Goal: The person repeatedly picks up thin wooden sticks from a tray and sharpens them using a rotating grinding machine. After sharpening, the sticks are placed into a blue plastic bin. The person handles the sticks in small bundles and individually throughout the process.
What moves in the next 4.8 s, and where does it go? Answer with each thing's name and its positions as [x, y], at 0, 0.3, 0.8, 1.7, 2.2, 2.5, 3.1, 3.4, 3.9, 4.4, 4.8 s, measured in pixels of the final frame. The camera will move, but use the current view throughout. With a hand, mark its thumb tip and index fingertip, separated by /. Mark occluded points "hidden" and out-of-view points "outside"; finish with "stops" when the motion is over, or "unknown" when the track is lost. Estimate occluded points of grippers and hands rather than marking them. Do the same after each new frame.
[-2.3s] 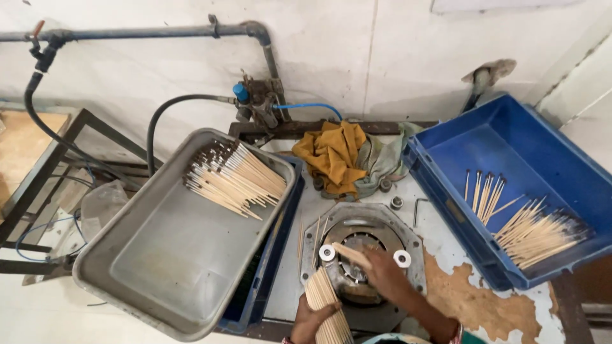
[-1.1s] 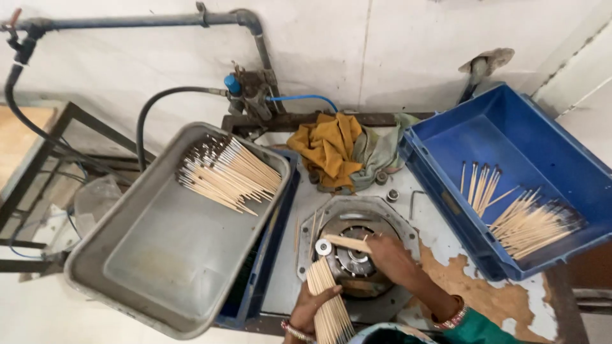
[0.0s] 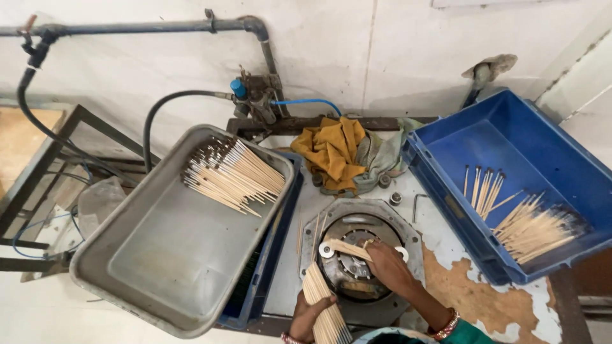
large bundle of wooden brush sticks: [325, 304] [330, 298] [321, 303] [322, 300] [328, 300] [327, 301] [325, 299] [328, 298] [323, 297] [334, 293] [323, 302]
small bunch of wooden brush sticks: [354, 250] [345, 280] [353, 252] [356, 248] [357, 248] [358, 251] [354, 250] [350, 262] [355, 250] [360, 269] [356, 252]
left hand: [334, 297]/[326, 284] [345, 296]/[341, 273] [332, 298]/[322, 283] [330, 297]/[319, 283] [328, 285]/[323, 277] [336, 295]/[324, 280] [328, 288]/[324, 282] [340, 293]/[329, 273] [330, 286]/[323, 279] [349, 299]/[343, 276] [332, 297]/[321, 286]
right hand: [368, 259]/[360, 244] [351, 293]/[358, 284] [369, 257]/[360, 246] [361, 258]/[359, 244] [374, 254]/[365, 242] [360, 261]/[359, 245] [369, 257]/[362, 238] [348, 280]/[348, 250] [371, 256]/[364, 243] [363, 281]/[367, 269] [371, 258]/[365, 246]

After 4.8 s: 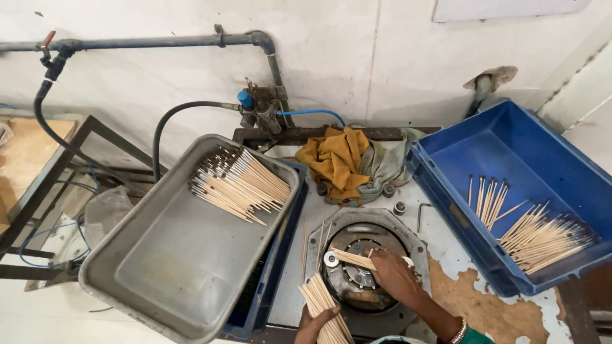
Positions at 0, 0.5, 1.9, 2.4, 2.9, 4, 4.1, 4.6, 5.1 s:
large bundle of wooden brush sticks: [325, 311] [329, 303] [330, 305] [326, 307] [332, 300] [329, 304] [330, 311] [328, 320] [333, 325]
small bunch of wooden brush sticks: [358, 260] [373, 251] [347, 293] [358, 260] [374, 258] [357, 262] [358, 264] [465, 228] [534, 238]
left hand: [334, 306]/[322, 295] [343, 302]/[337, 281] [344, 306]/[336, 283] [331, 304]/[320, 297] [348, 302]/[342, 281] [336, 296]/[331, 288] [336, 308]/[333, 299] [335, 313]/[329, 300] [341, 315]/[335, 299]
right hand: [372, 266]/[367, 254] [381, 263]/[380, 251] [348, 305]/[351, 295] [373, 266]/[367, 253] [375, 270]/[374, 264] [373, 267]/[364, 252] [373, 271]/[368, 256] [472, 233]/[466, 223] [491, 236]/[483, 221]

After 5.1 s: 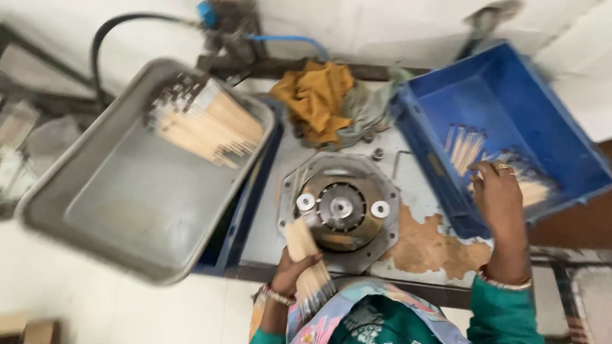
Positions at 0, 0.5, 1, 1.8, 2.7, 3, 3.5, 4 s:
large bundle of wooden brush sticks: [310, 266] [296, 255] [296, 265] [297, 263] [297, 259] [307, 254] [296, 255] [303, 244]
small bunch of wooden brush sticks: hidden [346, 207] [349, 204] [342, 199] [335, 204] [325, 231] [335, 205] [357, 203]
left hand: [318, 257]/[313, 242] [305, 245]/[300, 232] [299, 252]/[297, 242] [297, 249]/[299, 242] [302, 252]/[296, 245] [319, 255]/[314, 230] [303, 254]/[293, 245] [316, 245]/[310, 231]
right hand: [471, 186]/[465, 171] [353, 205]/[347, 208] [345, 209]/[343, 206] [350, 212]/[347, 205] [348, 213]/[348, 205] [330, 233]/[325, 220] [349, 213]/[346, 207] [356, 218]/[352, 204]

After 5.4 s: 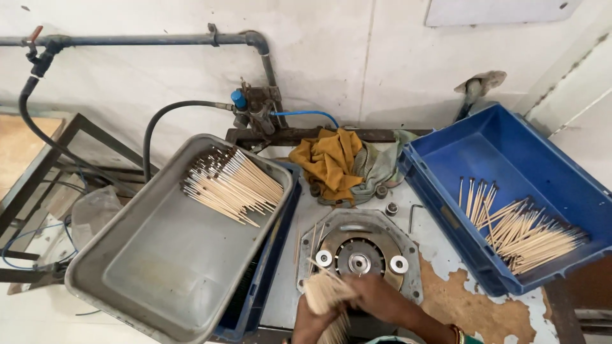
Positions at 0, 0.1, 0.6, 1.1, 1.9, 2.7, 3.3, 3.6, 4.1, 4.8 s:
large bundle of wooden brush sticks: [327, 304] [332, 301] [321, 316] [317, 328] [311, 329] [315, 326] [317, 323] [318, 326] [319, 322] [326, 307]
small bunch of wooden brush sticks: [342, 290] [351, 285] [374, 268] [428, 241] [394, 219] [432, 231] [367, 258] [387, 251] [356, 256] [351, 296]
single wooden brush stick: [325, 271] [332, 262] [370, 214] [370, 214] [370, 214] [368, 239] hidden hidden hidden hidden
left hand: [339, 309]/[337, 289] [349, 308]/[343, 285] [327, 303]/[322, 295] [323, 312]/[320, 306] [316, 312]/[314, 309] [317, 308]/[315, 304] [318, 308]/[317, 301] [325, 316]/[318, 297] [324, 304]/[322, 297] [339, 311]/[334, 287]
right hand: [351, 290]/[346, 277] [361, 289]/[350, 278] [367, 285]/[365, 283] [419, 249]/[417, 244] [399, 228]/[400, 222] [407, 245]/[406, 243] [378, 266]/[374, 249] [382, 270]/[387, 279] [367, 270]/[372, 259] [364, 302]/[357, 291]

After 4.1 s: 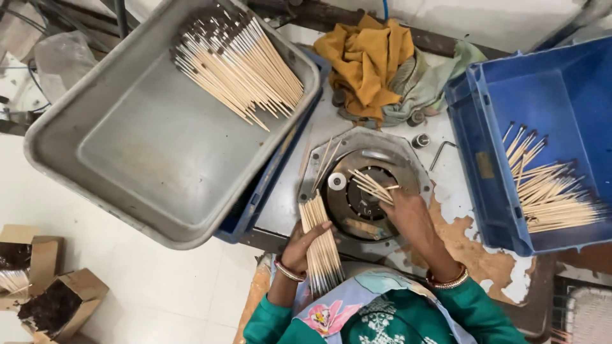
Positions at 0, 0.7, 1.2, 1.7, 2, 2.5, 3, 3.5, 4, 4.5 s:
large bundle of wooden brush sticks: [320, 245] [335, 236] [320, 249] [321, 237] [319, 243] [324, 233] [327, 238] [323, 239] [324, 233] [321, 237]
small bunch of wooden brush sticks: [374, 187] [362, 230] [371, 192] [383, 185] [374, 194] [373, 185] [359, 217] [366, 189] [384, 202] [372, 194]
left hand: [330, 231]/[328, 221] [347, 242]/[348, 218] [323, 236]/[322, 224] [334, 223]/[328, 214] [324, 233]/[321, 225] [340, 228]/[332, 216] [344, 239]/[339, 220] [334, 235]/[328, 222] [343, 231]/[337, 212] [331, 233]/[327, 220]
right hand: [383, 204]/[391, 194] [375, 238]/[370, 226] [383, 201]/[380, 192] [404, 202]/[399, 199] [388, 201]/[379, 187] [396, 202]/[392, 196] [360, 230]/[361, 205] [387, 200]/[379, 186] [385, 215]/[379, 212] [381, 207]/[385, 188]

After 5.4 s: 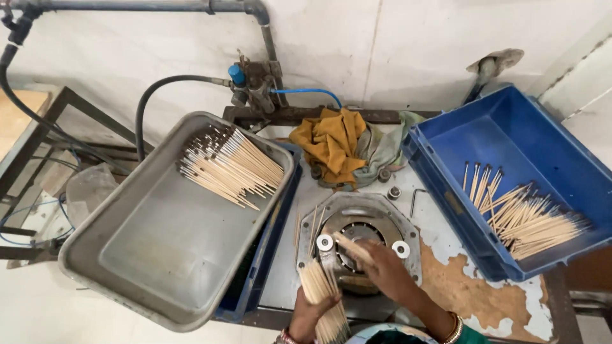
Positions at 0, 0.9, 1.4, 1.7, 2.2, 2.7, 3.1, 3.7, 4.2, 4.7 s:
large bundle of wooden brush sticks: [322, 300] [326, 290] [316, 293] [326, 292] [319, 291] [327, 289] [316, 291] [323, 289] [331, 287] [319, 291]
small bunch of wooden brush sticks: [355, 248] [345, 266] [351, 242] [350, 258] [352, 240] [361, 256] [354, 244] [355, 241] [347, 277] [354, 245]
left hand: [338, 292]/[330, 276] [342, 294]/[337, 273] [325, 288]/[317, 283] [340, 296]/[333, 273] [330, 288]/[316, 281] [344, 289]/[339, 270] [325, 292]/[321, 283] [330, 278]/[328, 275] [346, 295]/[342, 274] [326, 293]/[323, 283]
right hand: [359, 262]/[359, 242] [354, 279]/[350, 260] [371, 246]/[364, 236] [353, 274]/[349, 252] [371, 247]/[363, 232] [361, 269]/[360, 255] [371, 251]/[364, 244] [377, 247]/[375, 244] [355, 289]/[352, 279] [371, 248]/[363, 238]

